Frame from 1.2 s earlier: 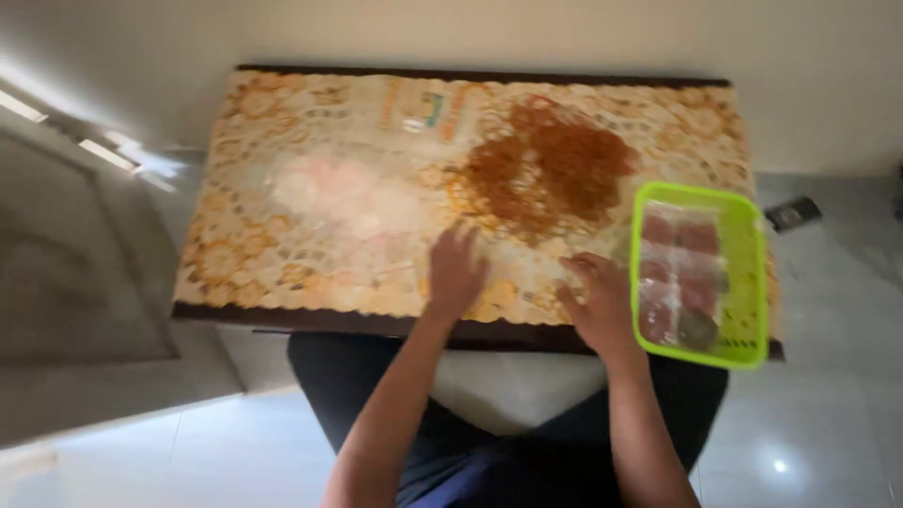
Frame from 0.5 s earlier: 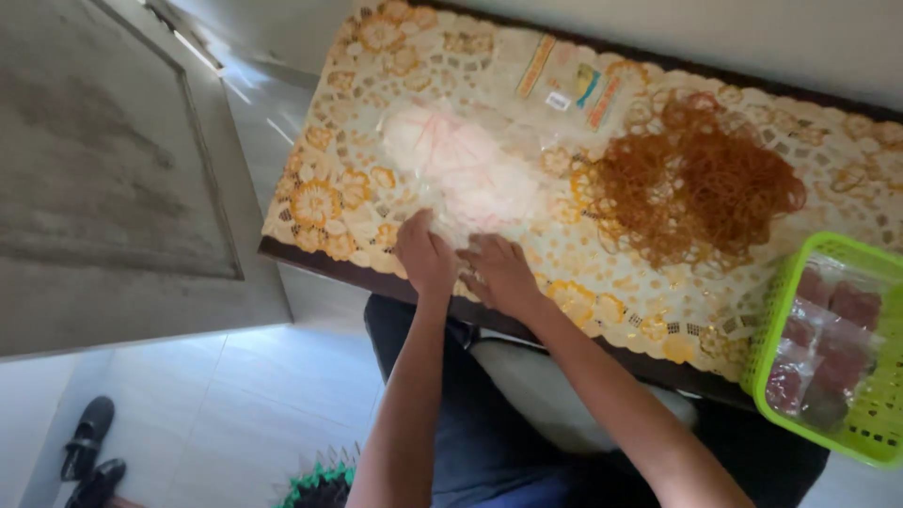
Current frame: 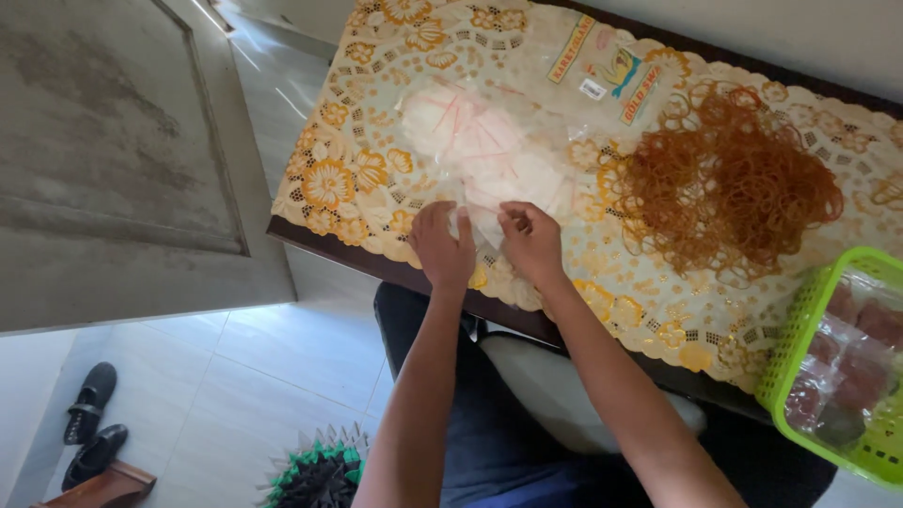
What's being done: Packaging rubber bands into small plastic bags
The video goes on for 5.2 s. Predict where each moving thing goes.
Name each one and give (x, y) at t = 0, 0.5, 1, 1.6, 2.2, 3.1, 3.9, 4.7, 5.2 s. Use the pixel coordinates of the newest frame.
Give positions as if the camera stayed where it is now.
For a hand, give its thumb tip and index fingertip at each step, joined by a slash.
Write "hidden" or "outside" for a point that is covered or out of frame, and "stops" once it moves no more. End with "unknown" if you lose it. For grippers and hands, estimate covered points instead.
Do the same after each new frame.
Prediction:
small clear plastic zip bag: (481, 222) (485, 205) (492, 213) (613, 235) (625, 288) (623, 286) (621, 271) (619, 272) (628, 276)
left hand: (460, 211)/(457, 208) (481, 218)/(468, 199) (477, 223)/(464, 211) (484, 232)/(472, 219) (678, 326)/(660, 334) (647, 309)/(649, 312) (659, 317)/(648, 323) (658, 317)/(651, 334) (673, 327)/(658, 343)
right hand: (502, 219)/(501, 207) (514, 200)/(512, 194) (518, 197)/(513, 196) (639, 250)/(641, 246) (675, 318)/(674, 311) (666, 325)/(661, 312) (648, 322)/(646, 310) (649, 321)/(645, 311) (670, 322)/(656, 316)

